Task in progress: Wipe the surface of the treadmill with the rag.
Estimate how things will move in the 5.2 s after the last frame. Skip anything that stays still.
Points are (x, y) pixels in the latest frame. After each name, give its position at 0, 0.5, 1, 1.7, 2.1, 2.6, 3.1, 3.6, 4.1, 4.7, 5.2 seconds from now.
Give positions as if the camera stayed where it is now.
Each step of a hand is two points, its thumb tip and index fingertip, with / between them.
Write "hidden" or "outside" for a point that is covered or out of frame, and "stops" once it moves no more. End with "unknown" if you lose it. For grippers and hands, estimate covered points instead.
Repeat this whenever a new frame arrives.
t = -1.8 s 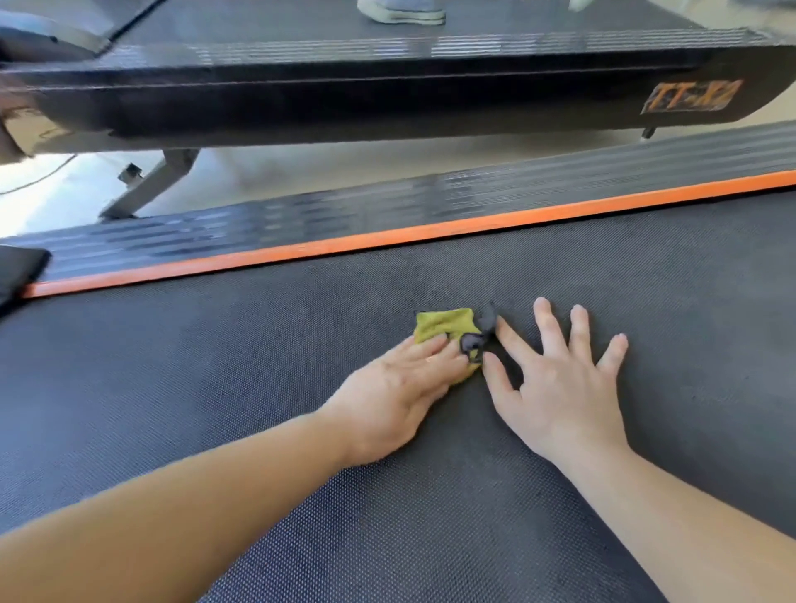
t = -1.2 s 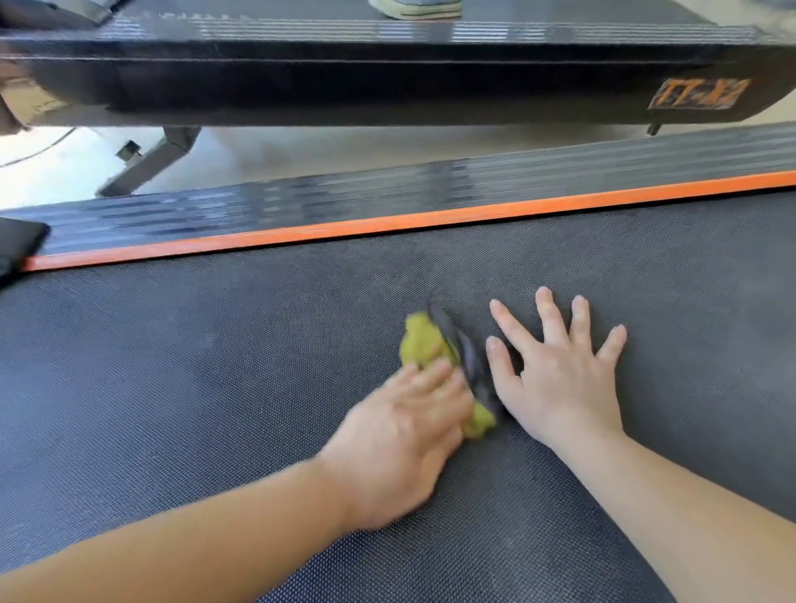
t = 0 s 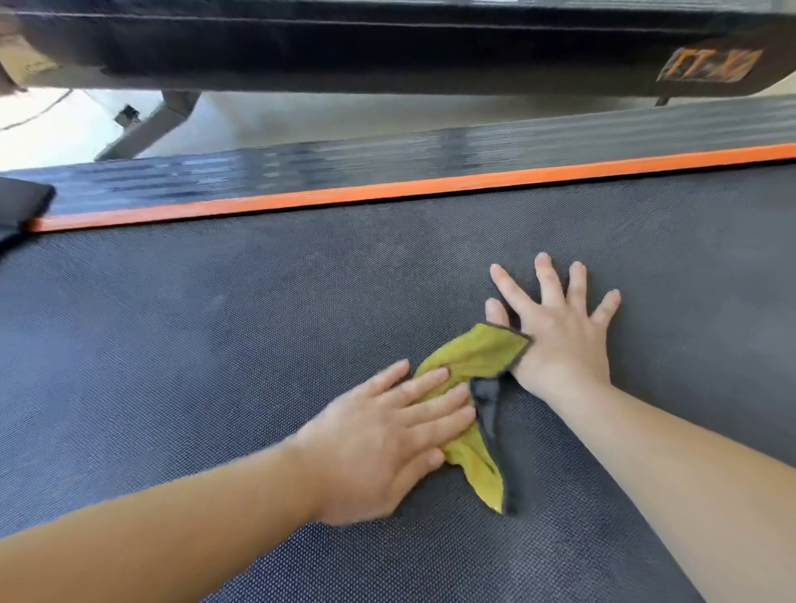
yellow-green and gray rag: (473, 395) (434, 377) (499, 520) (464, 407) (460, 367) (484, 578) (464, 414) (535, 551) (517, 531) (516, 517) (518, 503)
left hand: (440, 449)/(468, 402) (442, 429)/(441, 381) outside/(528, 543) (468, 441)/(474, 385) (465, 443)/(455, 429) outside/(466, 590) (503, 459)/(468, 376) outside/(547, 572) outside/(535, 566) (449, 600)/(475, 523) (520, 553)/(490, 481)
right hand: (496, 303)/(503, 266) (595, 496)/(582, 427) (602, 518)/(592, 446) (601, 515)/(593, 443) stops

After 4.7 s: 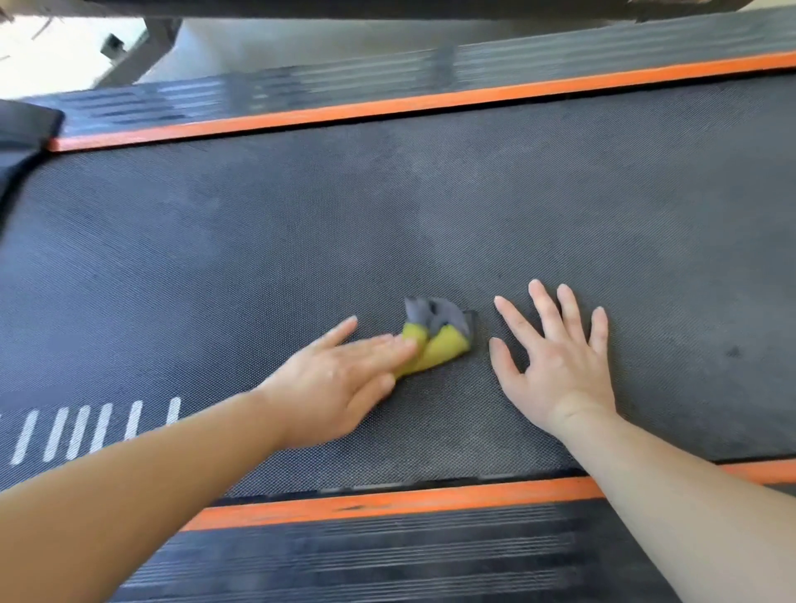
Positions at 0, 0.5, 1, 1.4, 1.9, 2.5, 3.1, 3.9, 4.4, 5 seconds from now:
yellow-green and gray rag: (433, 336) (437, 330) (427, 357) (423, 355) (420, 340) (400, 352) (371, 303) (414, 352) (405, 308) (436, 400)
left hand: (383, 379)/(408, 345) (435, 360)/(420, 319) (393, 326)/(379, 281) (341, 328)/(358, 310) (433, 360)/(419, 334) (415, 431)/(411, 431) (393, 325)/(386, 281) (410, 361)/(417, 320) (403, 342)/(413, 301) (405, 411)/(420, 380)

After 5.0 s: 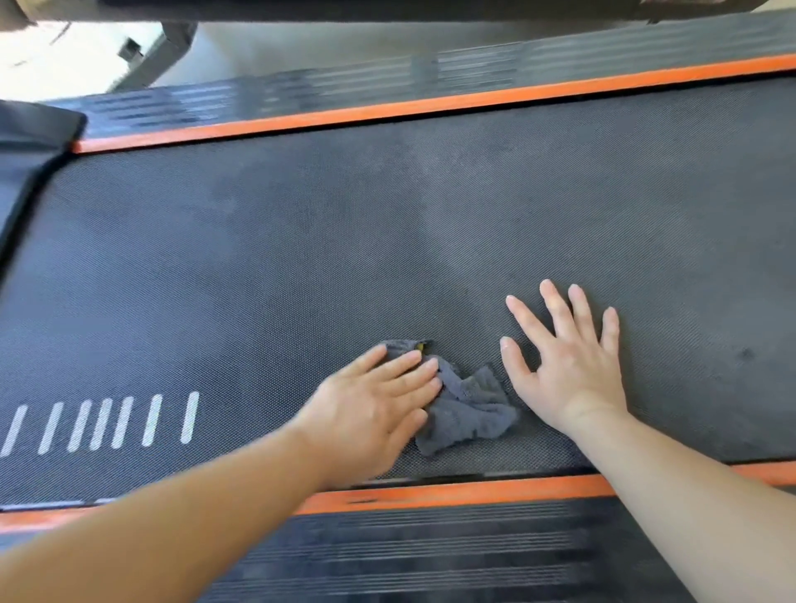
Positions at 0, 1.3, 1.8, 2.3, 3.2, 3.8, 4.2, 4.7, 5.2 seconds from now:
yellow-green and gray rag: (448, 398) (471, 370) (339, 346) (455, 358) (420, 255) (498, 358) (443, 393) (434, 368) (455, 359)
left hand: (417, 408)/(432, 378) (442, 391)/(462, 357) (346, 383)/(346, 359) (446, 401)/(454, 368) (411, 279)/(412, 255) (516, 392)/(521, 362) (470, 435)/(466, 402) (451, 409)/(454, 369) (429, 402)/(437, 358)
right hand: (510, 342)/(516, 300) (511, 341)/(516, 299) (508, 340)/(514, 298) (509, 341)/(512, 296) (532, 333)/(528, 294) (562, 348)/(552, 306) stops

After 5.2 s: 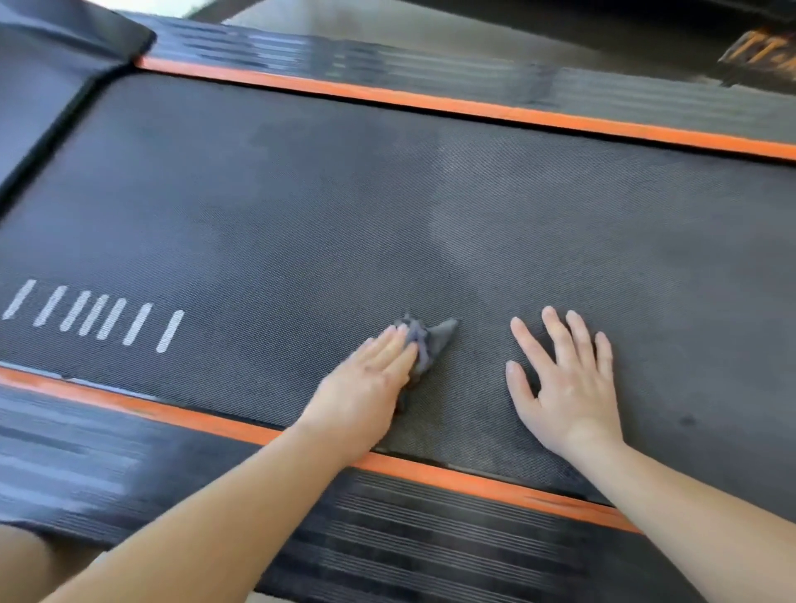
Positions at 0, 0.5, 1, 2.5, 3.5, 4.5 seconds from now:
yellow-green and gray rag: (420, 348) (408, 312) (445, 377) (469, 353) (469, 326) (489, 371)
left hand: (385, 379)/(405, 343) (396, 342)/(396, 322) (441, 370)/(429, 355) (435, 393)/(461, 378) (472, 366)/(468, 334) (489, 410)/(477, 392)

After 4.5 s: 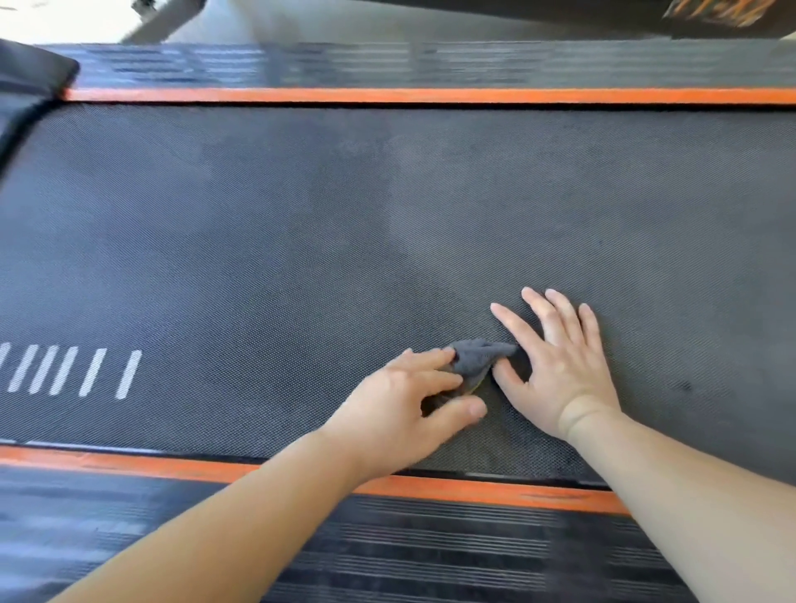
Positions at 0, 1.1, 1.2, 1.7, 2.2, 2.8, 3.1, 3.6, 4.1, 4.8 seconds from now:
yellow-green and gray rag: (468, 367) (377, 362) (378, 361) (391, 344) (406, 356) (432, 388) (416, 323) (462, 352) (453, 358) (388, 297)
left hand: (472, 410)/(460, 390) (403, 390)/(397, 370) (423, 402)/(405, 379) (432, 354)/(435, 302) (408, 375)/(445, 352) (455, 424)/(467, 356) (429, 330)/(421, 281) (453, 377)/(456, 323) (439, 338)/(420, 343) (405, 322)/(405, 280)

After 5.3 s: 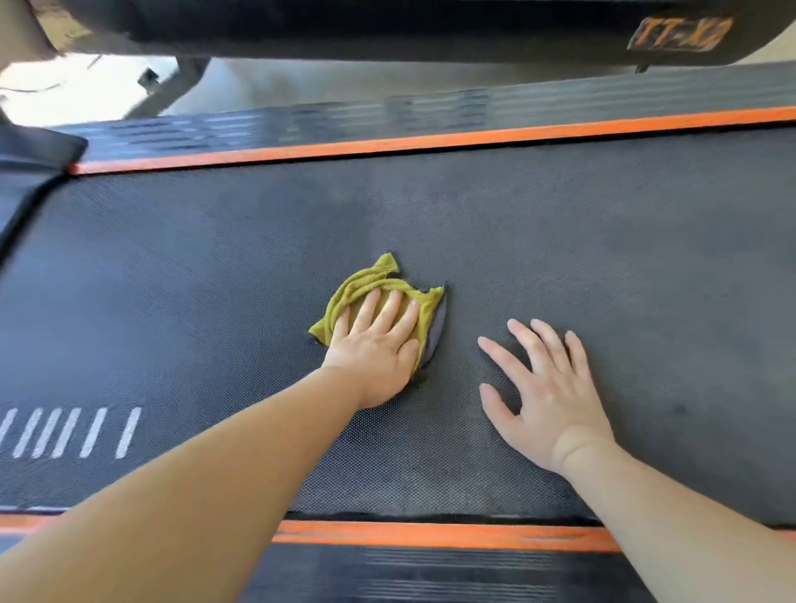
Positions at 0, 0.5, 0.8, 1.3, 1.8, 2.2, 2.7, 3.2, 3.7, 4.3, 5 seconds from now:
yellow-green and gray rag: (381, 318) (404, 371) (410, 366) (382, 292) (383, 315) (407, 364) (422, 402) (371, 309) (390, 313) (346, 239) (372, 245)
left hand: (416, 336)/(418, 297) (434, 404)/(443, 376) (443, 409)/(461, 350) (400, 305)/(400, 266) (420, 342)/(414, 296) (432, 411)/(445, 358) (427, 453)/(450, 408) (391, 323)/(385, 282) (412, 344)/(421, 303) (360, 245)/(368, 215) (378, 246)/(392, 217)
right hand: (489, 385)/(487, 341) (489, 386)/(489, 341) (490, 387)/(488, 340) (490, 387)/(490, 340) (490, 387)/(490, 340) (491, 387)/(489, 340) (489, 386)/(490, 340) (490, 387)/(488, 342) (470, 280)/(485, 247) (463, 273)/(485, 244) (461, 270)/(483, 240)

